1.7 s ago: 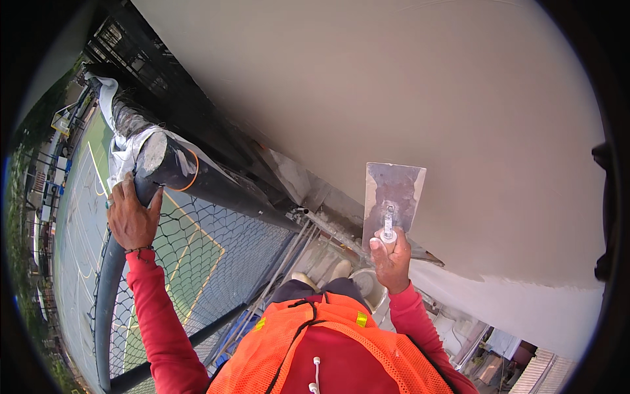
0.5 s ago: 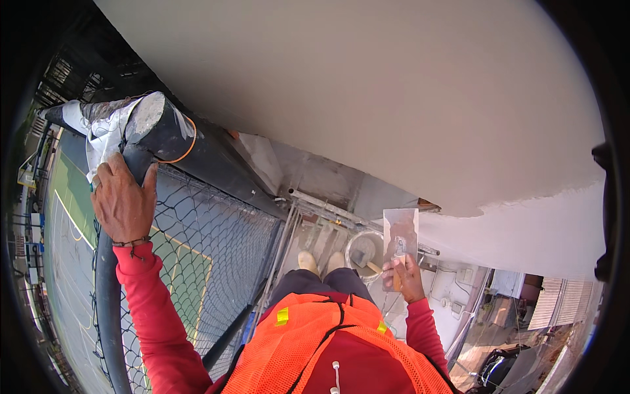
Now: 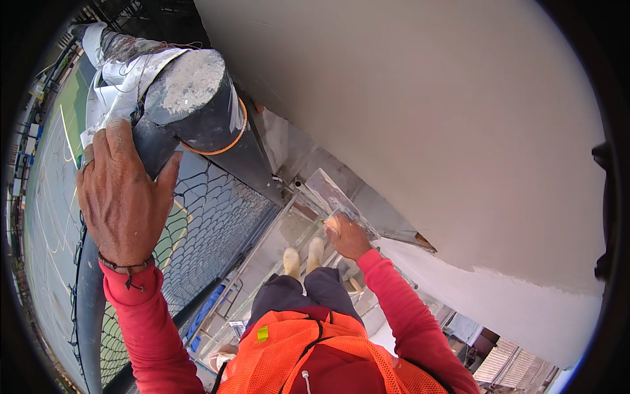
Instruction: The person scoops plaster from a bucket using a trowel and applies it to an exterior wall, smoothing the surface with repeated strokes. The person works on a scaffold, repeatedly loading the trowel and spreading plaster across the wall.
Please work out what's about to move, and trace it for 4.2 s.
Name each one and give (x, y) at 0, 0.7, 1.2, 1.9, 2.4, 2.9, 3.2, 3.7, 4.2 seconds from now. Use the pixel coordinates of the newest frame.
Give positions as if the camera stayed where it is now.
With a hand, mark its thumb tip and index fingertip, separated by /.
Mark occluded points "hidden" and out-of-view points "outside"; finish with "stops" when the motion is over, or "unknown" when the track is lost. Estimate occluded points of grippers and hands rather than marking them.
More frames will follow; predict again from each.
rectangular steel finishing trowel: (338, 205) (310, 144) (298, 118) (357, 52) (338, 170) (325, 132) (336, 102) (466, 187) (392, 324)
left hand: (162, 158)/(126, 123) (135, 211)/(87, 178) (141, 212)/(84, 178) (177, 174)/(118, 134) (115, 272)/(70, 251) (107, 260)/(66, 238) (159, 184)/(109, 141) (159, 153)/(120, 129) (157, 137)/(127, 110)
right hand: (326, 229)/(337, 219) (300, 152)/(303, 146) (287, 130)/(291, 122) (322, 85)/(336, 78) (325, 181)/(329, 169) (313, 149)/(318, 139) (319, 121)/(329, 115) (425, 208)/(440, 200) (374, 322)/(382, 320)

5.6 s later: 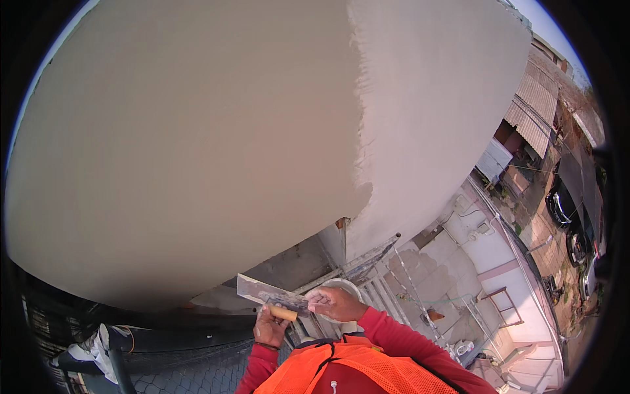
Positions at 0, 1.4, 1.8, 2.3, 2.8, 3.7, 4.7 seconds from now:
rectangular steel finishing trowel: (277, 298) (313, 325) (313, 325) (316, 327) (328, 322) (327, 318) (326, 325)
wood-handled scooping trowel: hidden (343, 304) (343, 308) (343, 310) (350, 333) (341, 317) (334, 321)
left hand: (263, 306)/(271, 304) (299, 322)/(310, 322) (301, 323)/(313, 323) (306, 325)/(317, 326) (316, 322)/(327, 323) stops
right hand: (313, 307)/(311, 294) (349, 310)/(350, 304) (349, 314)/(352, 313) (350, 324)/(353, 317) (355, 346)/(357, 340) (346, 332)/(348, 325) (343, 336)/(344, 328)

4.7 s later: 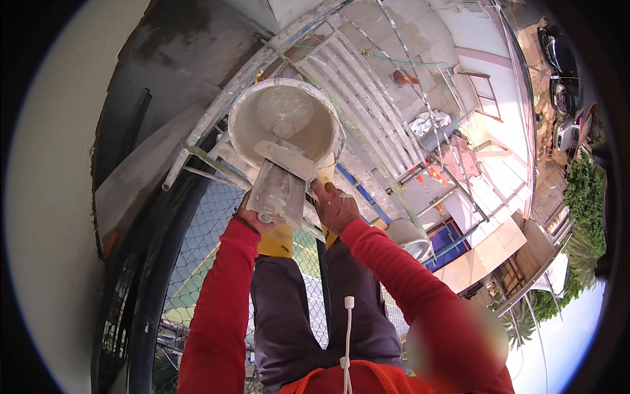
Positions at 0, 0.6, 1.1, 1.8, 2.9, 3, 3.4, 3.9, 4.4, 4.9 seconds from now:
rectangular steel finishing trowel: (279, 189) (266, 173) (229, 211) outside hidden hidden hidden outside outside outside
wood-handled scooping trowel: (290, 163) (309, 192) (324, 236) outside hidden hidden outside outside outside hidden
left hand: (255, 184)/(273, 184) (257, 169)/(269, 167) (200, 203)/(204, 212) unknown
right hand: (319, 205)/(316, 186) (334, 248)/(336, 224) (362, 294)/(365, 271) (456, 393)/outside (532, 385)/(559, 373) outside outside outside/(487, 375) (499, 388)/outside unknown

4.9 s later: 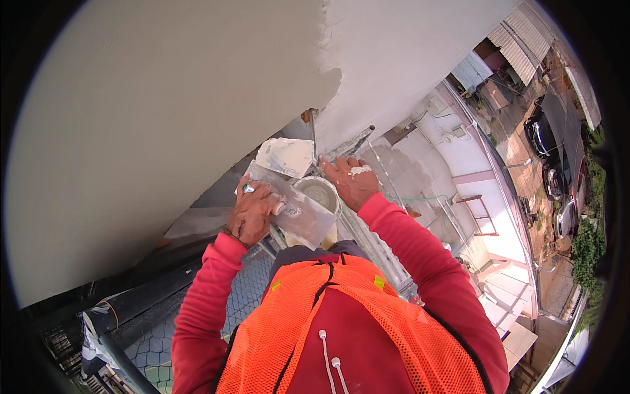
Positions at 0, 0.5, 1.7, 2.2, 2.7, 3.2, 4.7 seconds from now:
rectangular steel finishing trowel: (288, 205) (252, 195) (284, 194) (285, 212) (281, 227) (296, 231) (278, 197)
wood-handled scooping trowel: (289, 158) (297, 171) (339, 191) (315, 221) (319, 206) (301, 215) (352, 193)
left hand: (265, 207)/(277, 196) (236, 199)/(253, 188) (281, 200)/(297, 204) (275, 214)/(287, 211) (277, 237)/(282, 233) (291, 242)/(296, 234) (260, 198)/(278, 192)
right hand: (338, 178)/(327, 160) (327, 208)/(323, 207) (352, 222)/(357, 214) (334, 243)/(336, 234) (326, 227)/(331, 216) (324, 238)/(323, 227) (367, 210)/(357, 226)

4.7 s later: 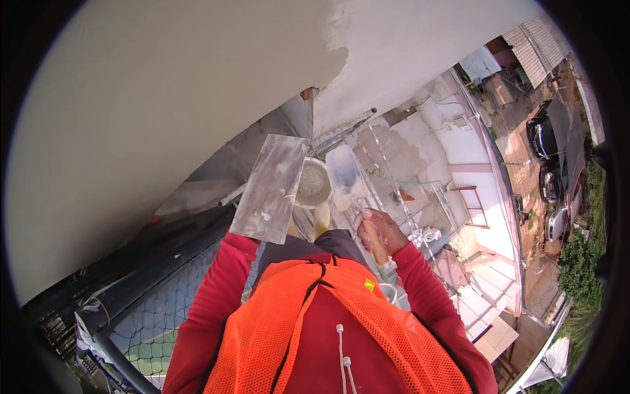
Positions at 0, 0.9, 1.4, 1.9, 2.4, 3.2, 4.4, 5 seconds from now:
rectangular steel finishing trowel: (271, 188) (271, 190) (278, 210) (244, 237) (239, 242) (247, 219) (297, 177) (332, 191)
wood-handled scooping trowel: (349, 182) (322, 240) (312, 187) (308, 202) (302, 201) (302, 201) (356, 238) (363, 236)
white plaster bucket: (310, 183) (310, 183) (310, 183) (310, 183) (310, 183) (308, 184) (358, 232) (345, 237)
left hand: (251, 189)/(271, 182) (254, 196)/(272, 189) (261, 214)/(273, 209) (237, 239)/(235, 239) (234, 248)/(230, 250) (244, 226)/(238, 226) (290, 179)/(288, 176) (341, 182)/(337, 184)
right hand: (366, 211)/(355, 225) (343, 246)/(349, 235) (313, 212)/(320, 201) (306, 210)/(310, 208) (312, 215)/(314, 214) (326, 204)/(332, 206) (346, 239)/(350, 240) (344, 249)/(348, 248)

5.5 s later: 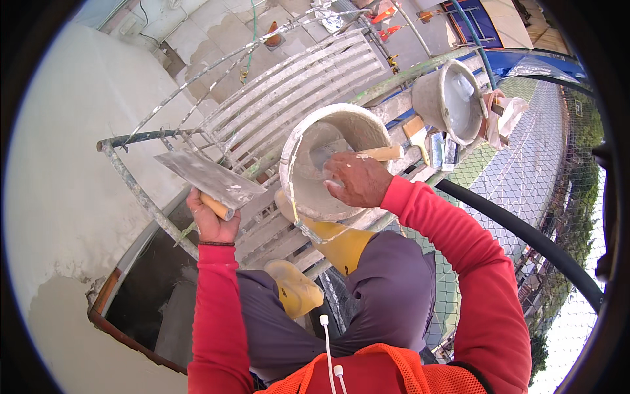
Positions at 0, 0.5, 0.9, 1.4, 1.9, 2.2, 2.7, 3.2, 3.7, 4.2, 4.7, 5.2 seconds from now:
rectangular steel finishing trowel: (210, 180) (267, 164) (341, 58) (258, 133) (314, 119) (360, 130) (375, 142) (376, 134) (294, 118) (271, 156) (341, 151) (310, 151)
wood-handled scooping trowel: (352, 156) (371, 152) (479, 179) (329, 148) (364, 160) (364, 170) (364, 185) (364, 198) (403, 169) (382, 165) (392, 150) (371, 144)
left hand: (195, 184)/(212, 176) (233, 162)/(267, 141) (299, 41)/(323, 45) (238, 133)/(265, 121) (289, 118)/(313, 112) (339, 124)/(349, 135) (359, 134)/(363, 148) (358, 127)/(367, 137) (277, 120)/(300, 113) (254, 158)/(275, 147) (308, 154)/(332, 145) (286, 158)/(307, 141)
right hand: (333, 194)/(339, 182) (402, 169)/(403, 162) (450, 219)/(460, 205) (354, 144)/(341, 126) (388, 177)/(383, 163) (382, 180)/(390, 168) (372, 186)/(369, 175) (364, 208)/(361, 195) (400, 198)/(403, 195) (387, 194)/(386, 185) (385, 188)/(398, 173) (379, 179)/(386, 166)

